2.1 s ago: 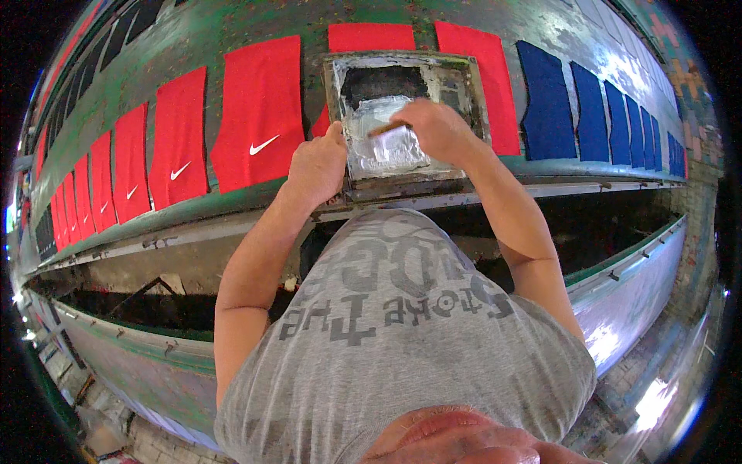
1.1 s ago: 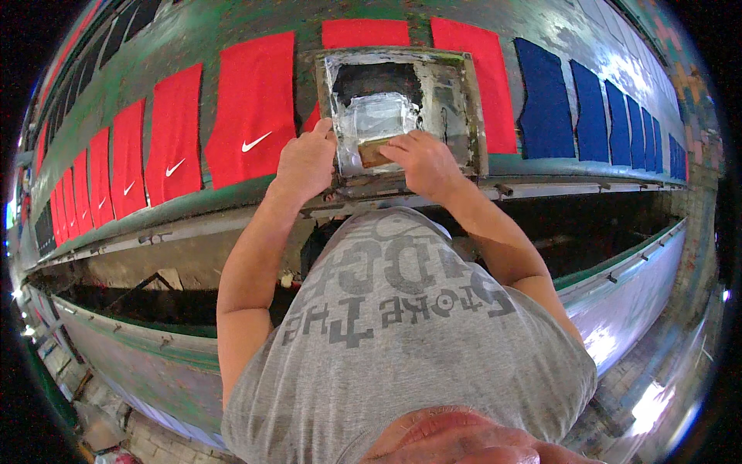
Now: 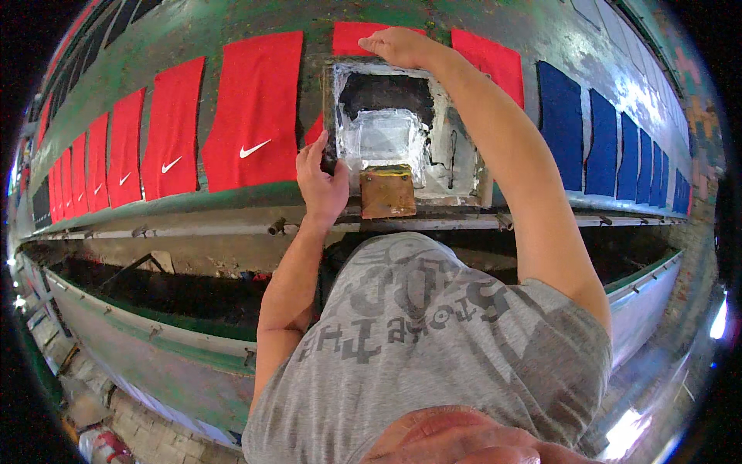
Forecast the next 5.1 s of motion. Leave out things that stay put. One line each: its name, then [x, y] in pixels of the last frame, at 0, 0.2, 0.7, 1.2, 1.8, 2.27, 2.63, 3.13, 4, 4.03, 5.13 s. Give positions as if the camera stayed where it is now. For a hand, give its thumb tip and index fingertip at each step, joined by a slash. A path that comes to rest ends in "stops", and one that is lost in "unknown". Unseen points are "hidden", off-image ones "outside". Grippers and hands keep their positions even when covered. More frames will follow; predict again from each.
ink-stained screen printing frame: [403, 132] [406, 131] [404, 128] [408, 123] [449, 123] [485, 140] stops
small wooden squeegee: [387, 194] [387, 194] [387, 199] [385, 200] [422, 189] [465, 195] [466, 193] [470, 193] [483, 186] [483, 189] [472, 167]
left hand: [337, 162]/[325, 134] [339, 163]/[335, 142] [339, 174]/[341, 170] [337, 173]/[336, 171] [368, 159]/[366, 157] [426, 165]/[426, 165] [428, 165]/[428, 166] [430, 162]/[429, 158] [426, 189]/[427, 162] [425, 189]/[427, 162] [421, 179]/[423, 157]
right hand: [355, 47]/[370, 49] [354, 31]/[374, 40] [352, 28]/[372, 41] [522, 94]/[521, 94] [533, 162]/[520, 149] [551, 173]/[541, 161] [549, 173]/[539, 161] [534, 180]/[540, 164] [503, 196]/[489, 180] [504, 198]/[490, 183] [490, 174]/[476, 160]

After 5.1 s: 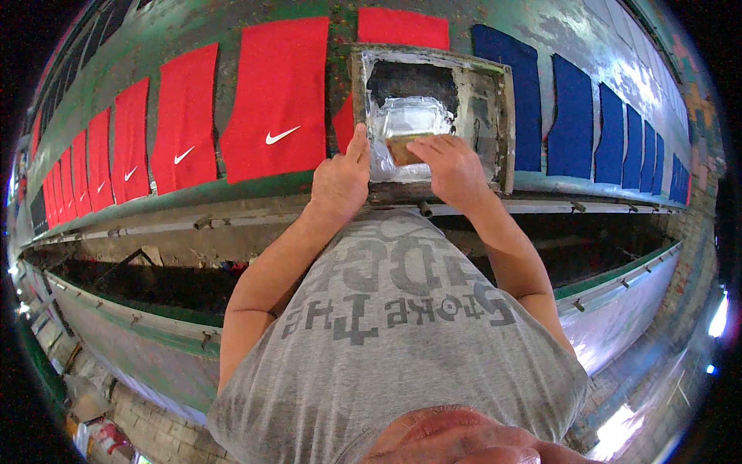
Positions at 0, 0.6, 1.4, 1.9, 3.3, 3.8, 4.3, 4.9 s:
small wooden squeegee: [410, 150] [410, 163] [414, 116] [416, 118] [413, 181] [413, 181] [414, 183] [403, 185]
left hand: [358, 166]/[360, 142] [351, 168]/[356, 139] [347, 164]/[350, 138] [355, 164]/[354, 144] [351, 146]/[335, 122] [362, 151]/[360, 143] [362, 157]/[365, 155] [357, 152]/[356, 152]
right hand: [432, 157]/[414, 142] [430, 172]/[412, 157] [433, 130]/[415, 116] [435, 127]/[420, 114] [403, 46]/[398, 33] [381, 25]/[390, 30] [385, 9]/[391, 12] [509, 150]/[498, 143]

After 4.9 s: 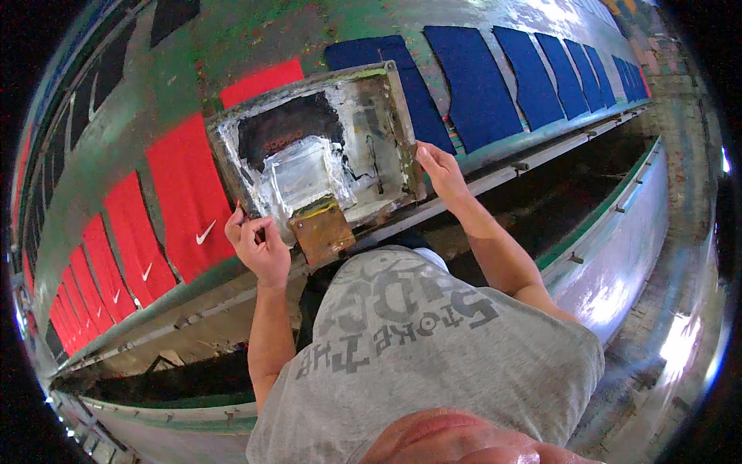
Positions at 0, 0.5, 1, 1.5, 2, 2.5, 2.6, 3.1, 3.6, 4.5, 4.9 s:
ink-stained screen printing frame: [322, 153] [327, 158] [335, 158] stops
small wooden squeegee: [321, 233] [328, 223] [337, 218] [340, 215] [336, 216] [330, 203] [338, 209] [319, 179] [315, 170] [327, 194] [323, 182]
left hand: [269, 221]/[266, 222] [279, 211]/[276, 212] [290, 207]/[288, 209] [293, 204]/[292, 207] [291, 203]/[282, 197] [291, 227]/[285, 206] stops
right hand: [419, 148]/[409, 145] [423, 157]/[415, 141] [425, 154]/[420, 137] [424, 153]/[419, 136] [381, 207]/[371, 183] [354, 206]/[332, 198] [364, 211]/[341, 202] [343, 185]/[321, 177] [335, 172]/[315, 166] [351, 199]/[329, 189] [345, 178]/[325, 173]

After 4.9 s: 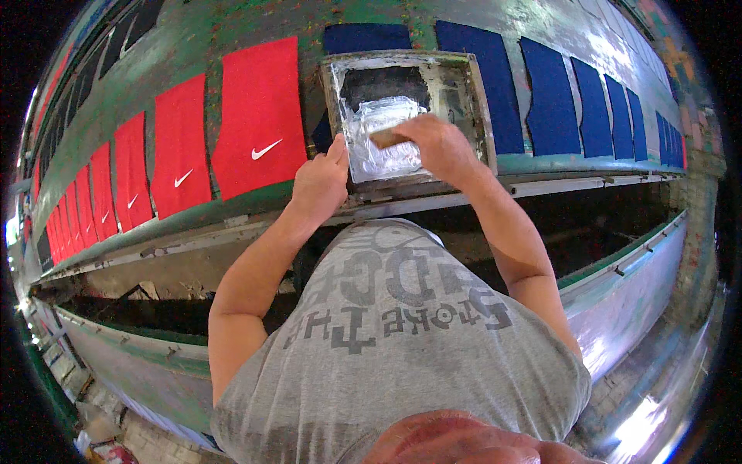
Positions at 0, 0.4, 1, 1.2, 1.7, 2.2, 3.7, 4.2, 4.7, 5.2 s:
small wooden squeegee: [393, 136] [392, 152] [394, 161] [395, 177] [402, 174] [402, 174] [405, 178] [414, 170] stops
left hand: [337, 175]/[341, 150] [343, 167]/[343, 155] [343, 163]/[341, 155] [343, 153]/[339, 149] [336, 148]/[318, 125] [350, 154]/[344, 130] [340, 156]/[336, 154] [364, 152]/[361, 151] stops
right hand: [416, 140]/[397, 128] [418, 152]/[397, 143] [412, 172]/[394, 160] [411, 197]/[397, 178] [392, 63]/[388, 45] [356, 45]/[372, 50] [506, 132]/[488, 123] stops

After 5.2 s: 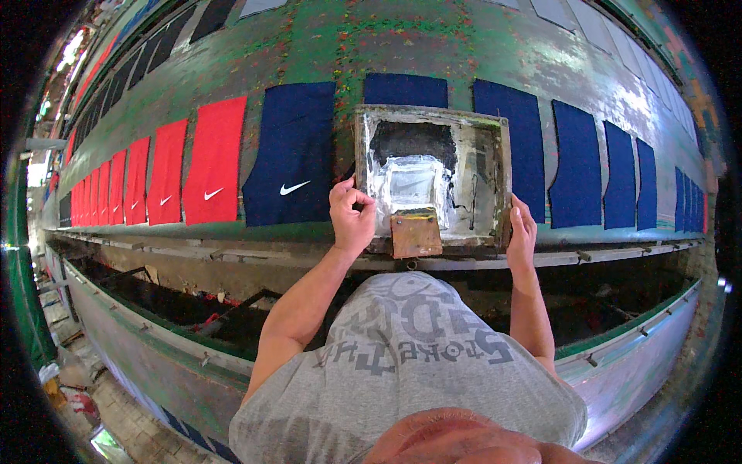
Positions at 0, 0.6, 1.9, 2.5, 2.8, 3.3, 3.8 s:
small wooden squeegee: [415, 234] [412, 234] [410, 206] [413, 217] [412, 188] [413, 192] [412, 199]
left hand: [370, 203]/[366, 203] [365, 179]/[365, 169] [369, 182]/[369, 160] [365, 180]/[363, 159] stops
right hand: [515, 206]/[509, 193] [432, 253]/[422, 238] [431, 214]/[414, 200] [432, 219]/[413, 207] [429, 197]/[410, 184] [428, 200]/[409, 189] [425, 207]/[408, 195]

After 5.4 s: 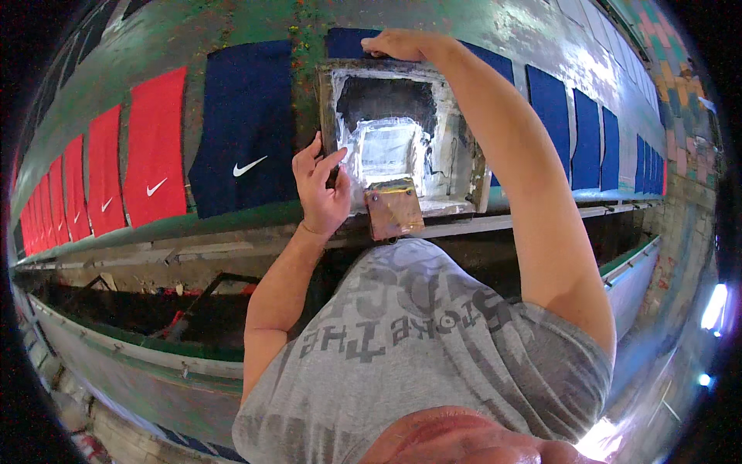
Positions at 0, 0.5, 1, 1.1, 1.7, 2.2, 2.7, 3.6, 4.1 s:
small wooden squeegee: [393, 210] [392, 209] [386, 208] [386, 208] [391, 205] [396, 204] [396, 203] [398, 205] [385, 163]
left hand: [342, 169]/[343, 152] [340, 171]/[345, 158] [329, 162]/[328, 149] [324, 163]/[322, 149] [333, 161]/[334, 152] [340, 160]/[341, 155] [341, 159]/[340, 153] [324, 125]/[321, 97] [322, 126]/[322, 97]
right hand: [358, 48]/[369, 52] [446, 29]/[449, 7] [498, 159]/[475, 150] [501, 160]/[478, 148] [508, 165]/[491, 148] [504, 160]/[493, 146] [487, 166]/[499, 146] [419, 221]/[398, 201] [404, 179]/[382, 161]

